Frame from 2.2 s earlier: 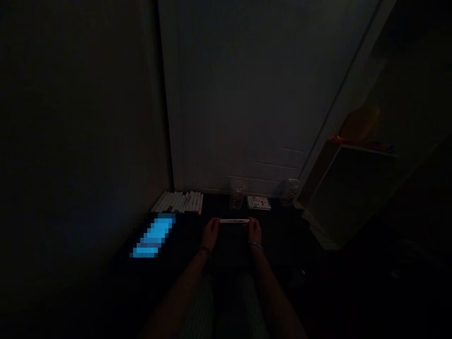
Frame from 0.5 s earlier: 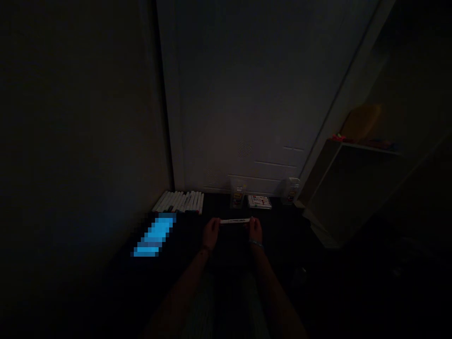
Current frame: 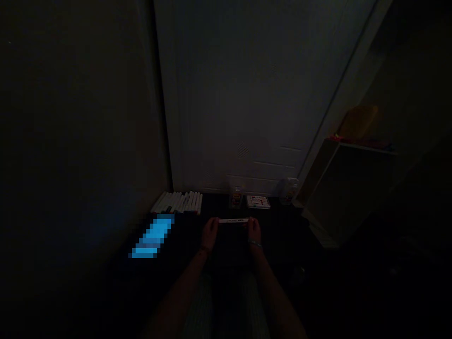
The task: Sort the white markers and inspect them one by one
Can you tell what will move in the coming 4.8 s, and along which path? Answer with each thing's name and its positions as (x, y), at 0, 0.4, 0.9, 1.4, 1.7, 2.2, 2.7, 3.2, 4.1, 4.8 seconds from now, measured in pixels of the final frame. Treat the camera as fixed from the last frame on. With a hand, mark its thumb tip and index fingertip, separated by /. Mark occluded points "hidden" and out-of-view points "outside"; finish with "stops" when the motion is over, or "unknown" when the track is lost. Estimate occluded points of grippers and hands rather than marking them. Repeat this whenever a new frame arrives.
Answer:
white marker: (233, 220) (233, 220) (235, 220) (255, 179) (242, 182) (237, 194) stops
white marker: (200, 203) (200, 203) (200, 203) (200, 203) (200, 203) (200, 203) (200, 203) (199, 204) (225, 222) (227, 225)
left hand: (219, 220)/(221, 222) (220, 220)/(221, 220) (218, 220)/(220, 219) (226, 224)/(227, 228) (226, 224)/(227, 229) (225, 224)/(226, 230) (204, 219)/(210, 226) (201, 221)/(211, 225) (208, 219)/(210, 221) (217, 223)/(217, 227)
right hand: (251, 219)/(248, 221) (251, 220)/(247, 218) (254, 219)/(250, 218) (270, 181)/(267, 180) (248, 174)/(248, 175) (240, 185)/(241, 186) (216, 209)/(212, 206) (200, 218)/(198, 211) (240, 217)/(236, 218) (243, 223)/(239, 226)

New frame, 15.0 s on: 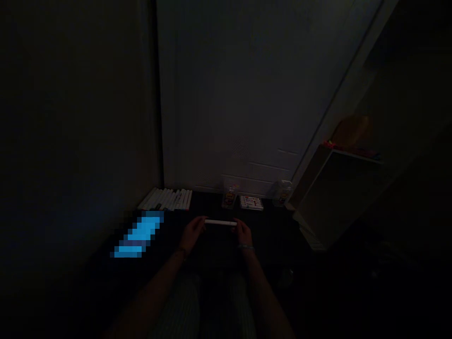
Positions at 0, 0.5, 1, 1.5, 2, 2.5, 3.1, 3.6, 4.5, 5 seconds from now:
left hand: (206, 220)/(209, 218) (207, 222)/(207, 227) (204, 221)/(207, 223) stops

